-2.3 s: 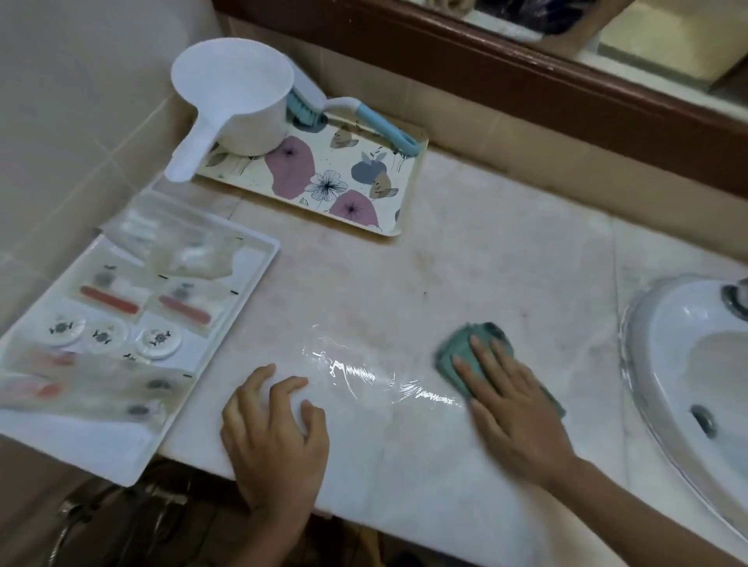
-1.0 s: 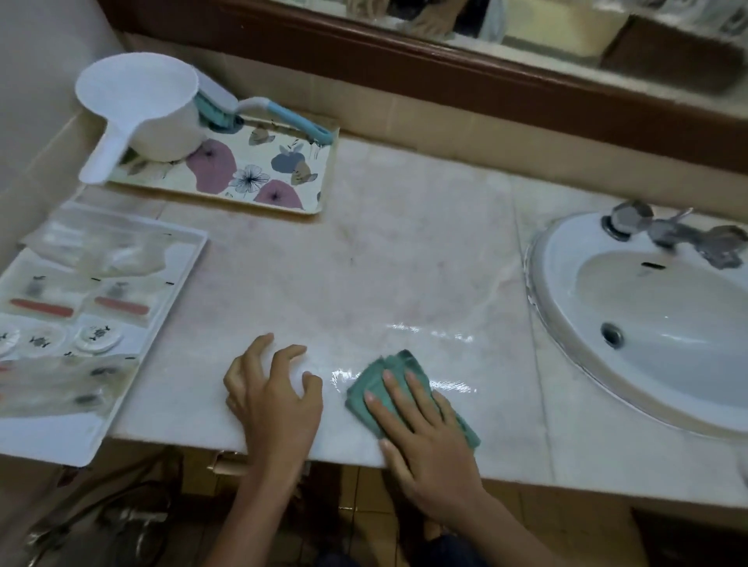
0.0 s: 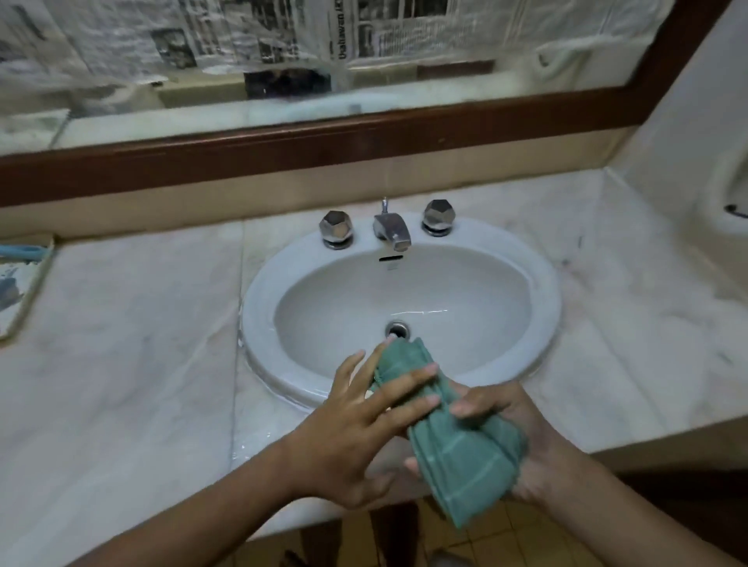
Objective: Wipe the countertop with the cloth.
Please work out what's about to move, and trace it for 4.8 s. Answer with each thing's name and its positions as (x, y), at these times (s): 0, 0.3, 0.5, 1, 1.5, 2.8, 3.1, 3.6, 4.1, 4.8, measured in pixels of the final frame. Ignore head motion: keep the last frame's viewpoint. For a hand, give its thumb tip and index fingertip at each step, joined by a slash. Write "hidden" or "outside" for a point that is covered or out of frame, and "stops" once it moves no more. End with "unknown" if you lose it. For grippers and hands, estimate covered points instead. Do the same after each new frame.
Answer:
green cloth: (453, 435) (505, 399) (489, 378) (421, 278) (391, 298) (675, 331) (644, 329) (588, 238) (672, 296) (697, 314)
left hand: (400, 460)/(435, 384) (407, 415)/(493, 345) (446, 345)/(469, 309) (404, 279)/(400, 279) (408, 325)/(381, 320) (558, 313)/(558, 292) (558, 314)/(554, 295) stops
right hand: (444, 413)/(391, 364) (476, 396)/(430, 364) (445, 386)/(441, 368) (440, 284)/(432, 284) (406, 297)/(406, 283) (672, 352)/(648, 322) (636, 346)/(617, 324) (572, 245)/(568, 229) (659, 311)/(650, 288) (680, 327)/(682, 301)

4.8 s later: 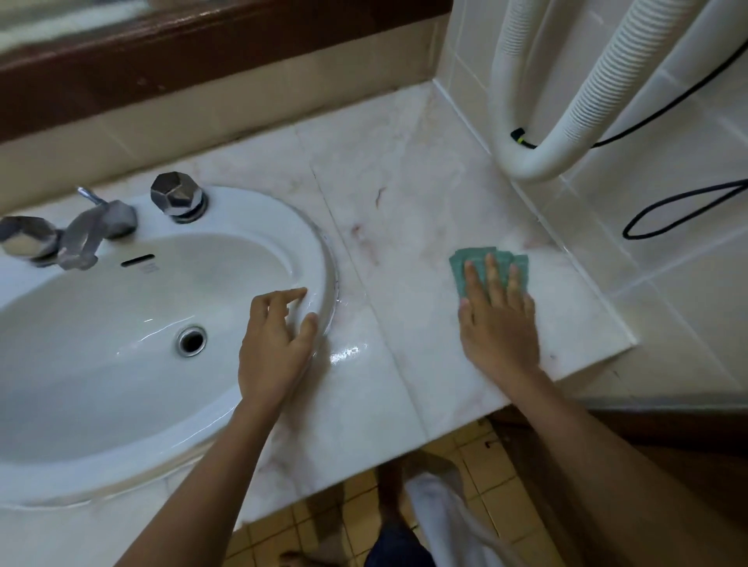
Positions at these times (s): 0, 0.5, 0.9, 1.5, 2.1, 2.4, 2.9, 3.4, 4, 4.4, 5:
green cloth: (490, 278) (409, 369) (311, 419) outside outside outside outside outside outside outside outside
left hand: (309, 314)/(304, 290) (243, 435)/(244, 385) outside outside outside outside outside outside outside outside outside
right hand: (469, 299)/(478, 263) (400, 417)/(392, 366) (248, 477)/(277, 413) outside outside outside outside outside outside outside outside

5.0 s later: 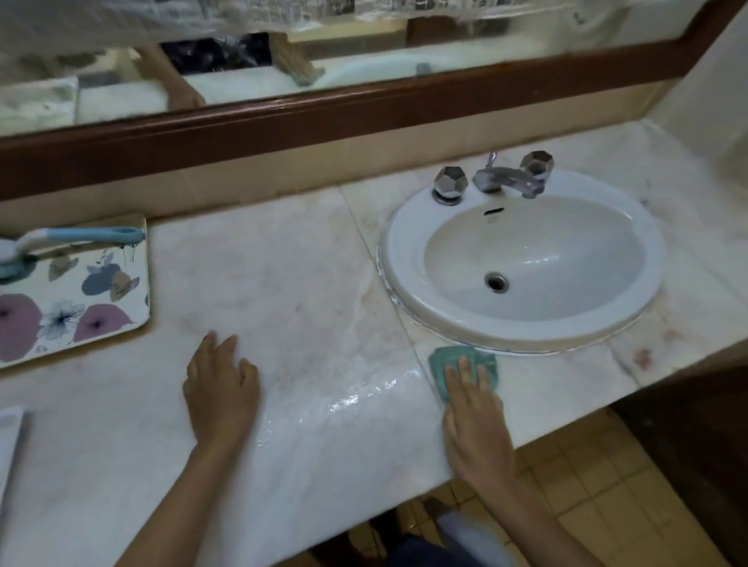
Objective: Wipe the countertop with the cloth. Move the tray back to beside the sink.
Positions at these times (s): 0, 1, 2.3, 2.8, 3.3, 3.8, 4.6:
green cloth: (463, 371) (177, 345) (201, 375) stops
white tray of toiletries: (7, 444) (7, 444) outside outside (489, 426) (747, 323) (687, 154)
left hand: (241, 366)/(232, 343) (105, 549)/(83, 518) outside outside (336, 436)/(354, 408) (601, 303)/(611, 297) (637, 159)/(619, 163)
right hand: (450, 406)/(451, 363) (195, 376)/(162, 366) outside (169, 417)/(165, 432) (577, 380)/(576, 393) outside (713, 153)/(709, 162)

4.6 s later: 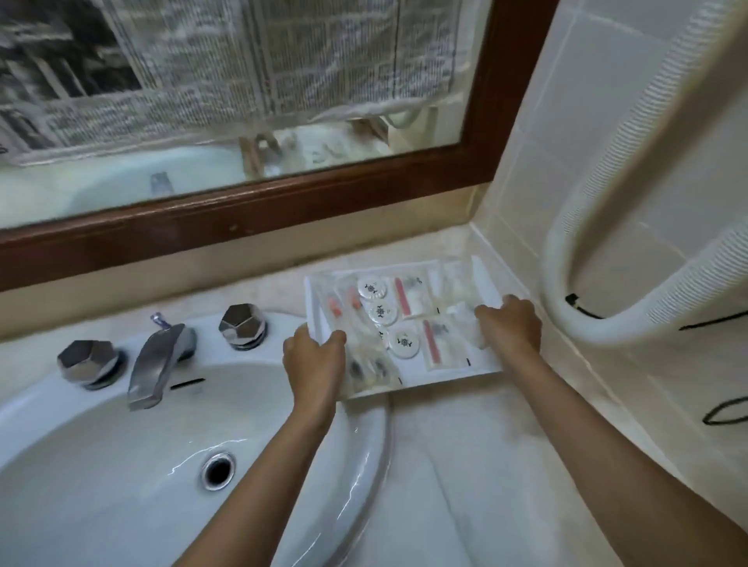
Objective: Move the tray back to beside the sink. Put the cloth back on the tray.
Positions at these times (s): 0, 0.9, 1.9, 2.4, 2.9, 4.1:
white tray of toiletries: (404, 327) (411, 270) hidden hidden hidden hidden
left hand: (336, 333)/(332, 328) (368, 285)/(334, 276) outside outside outside outside
right hand: (482, 307)/(492, 311) (454, 265)/(467, 245) outside outside outside outside

